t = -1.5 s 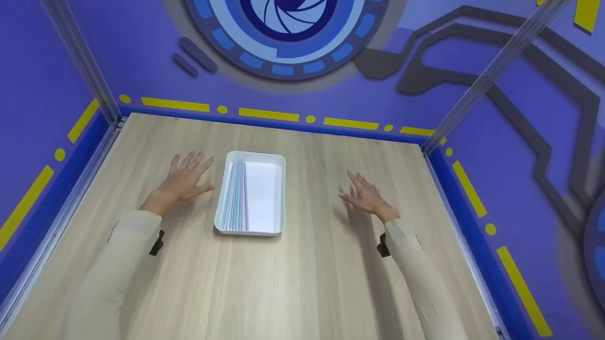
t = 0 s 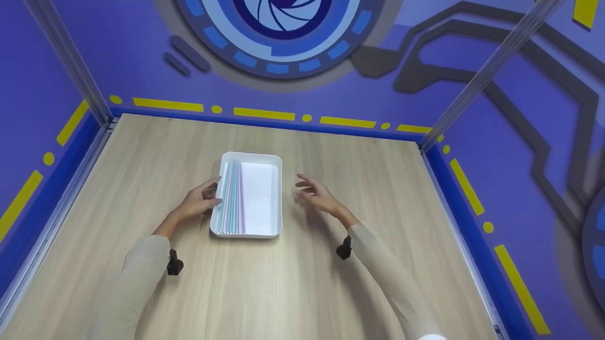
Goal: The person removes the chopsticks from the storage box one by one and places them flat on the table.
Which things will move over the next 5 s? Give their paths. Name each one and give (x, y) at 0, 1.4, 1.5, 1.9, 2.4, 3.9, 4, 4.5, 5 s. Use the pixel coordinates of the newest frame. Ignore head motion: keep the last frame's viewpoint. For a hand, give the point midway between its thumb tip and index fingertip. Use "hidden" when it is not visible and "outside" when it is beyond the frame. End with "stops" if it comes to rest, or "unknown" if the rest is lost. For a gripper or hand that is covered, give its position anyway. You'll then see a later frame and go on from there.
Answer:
mauve chopstick: (243, 197) (243, 197) (243, 197) (252, 197) (257, 195) (271, 193) (277, 193) (296, 192) (301, 201)
right hand: (300, 187) (263, 194) (261, 196) (256, 198) (259, 197) (274, 189) (278, 188) (299, 188) (306, 196)

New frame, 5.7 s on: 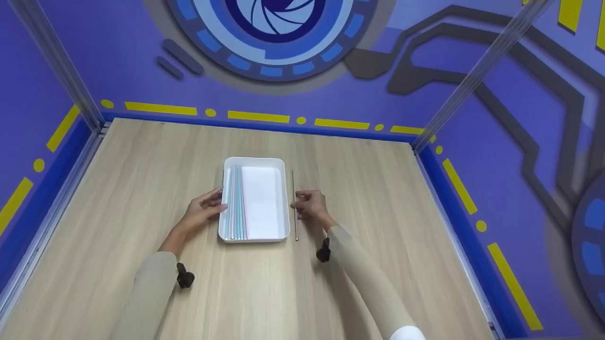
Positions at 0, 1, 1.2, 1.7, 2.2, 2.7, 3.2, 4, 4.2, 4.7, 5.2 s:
pink chopstick: (245, 202) (245, 202) (245, 202) (245, 202) (244, 202) (252, 202) (252, 201) (260, 196) (265, 195) (273, 195) (290, 196)
right hand: (298, 202) (294, 189) (283, 183) (253, 196) (249, 202) (254, 200) (255, 199) (264, 193) (267, 193) (276, 193) (292, 193)

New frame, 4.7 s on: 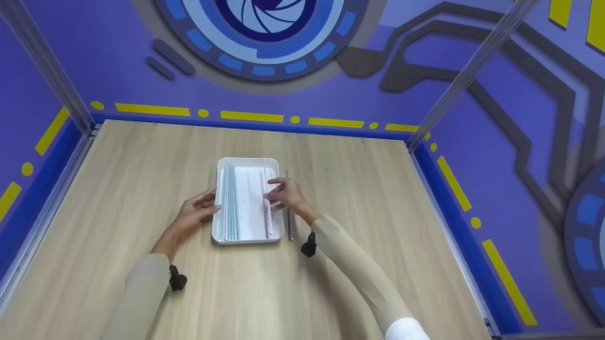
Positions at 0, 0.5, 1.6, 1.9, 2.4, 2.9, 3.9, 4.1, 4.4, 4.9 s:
pink chopstick: (268, 195) (285, 196) (298, 203) stops
right hand: (270, 193) (286, 193) (300, 203) (299, 202) (303, 199) (291, 190) (243, 197) (241, 199) (244, 201) (249, 203)

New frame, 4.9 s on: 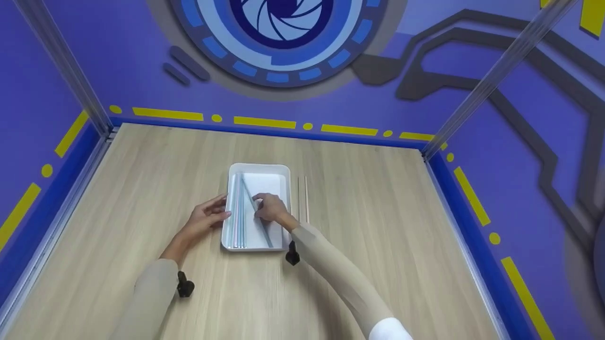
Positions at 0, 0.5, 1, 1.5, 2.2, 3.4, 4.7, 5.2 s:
light blue chopstick: (256, 212) (260, 208) (265, 205) (273, 204) (292, 203) (317, 212) stops
right hand: (259, 210) (262, 207) (269, 201) (276, 200) (294, 199) (320, 209) (321, 207) (313, 201)

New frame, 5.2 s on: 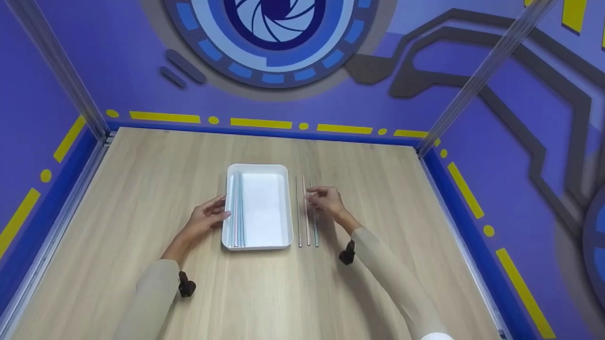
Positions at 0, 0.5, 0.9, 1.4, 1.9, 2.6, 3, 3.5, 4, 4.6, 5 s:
pale green chopstick: (244, 210) (244, 210) (244, 210) (242, 209) (254, 210) (260, 211) (263, 204) (271, 200) (281, 202) (299, 201) (309, 204)
right hand: (311, 198) (278, 192) (253, 202) (247, 208) (254, 209) (262, 211) (265, 203) (274, 196) (282, 197) (302, 197) (311, 200)

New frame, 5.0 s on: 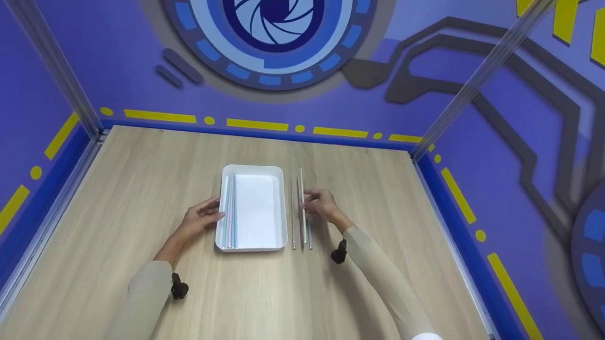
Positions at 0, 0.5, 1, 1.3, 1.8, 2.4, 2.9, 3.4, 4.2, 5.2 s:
pale green chopstick: (303, 206) (315, 209) stops
light blue chopstick: (235, 211) (235, 211) (235, 211) (235, 211) (235, 211) (235, 211) (235, 211) (236, 211) (244, 209) (253, 205)
right hand: (305, 202) (317, 205) (320, 207) (320, 210) (318, 211) (299, 197) (258, 199) (244, 203) (247, 205) (253, 196)

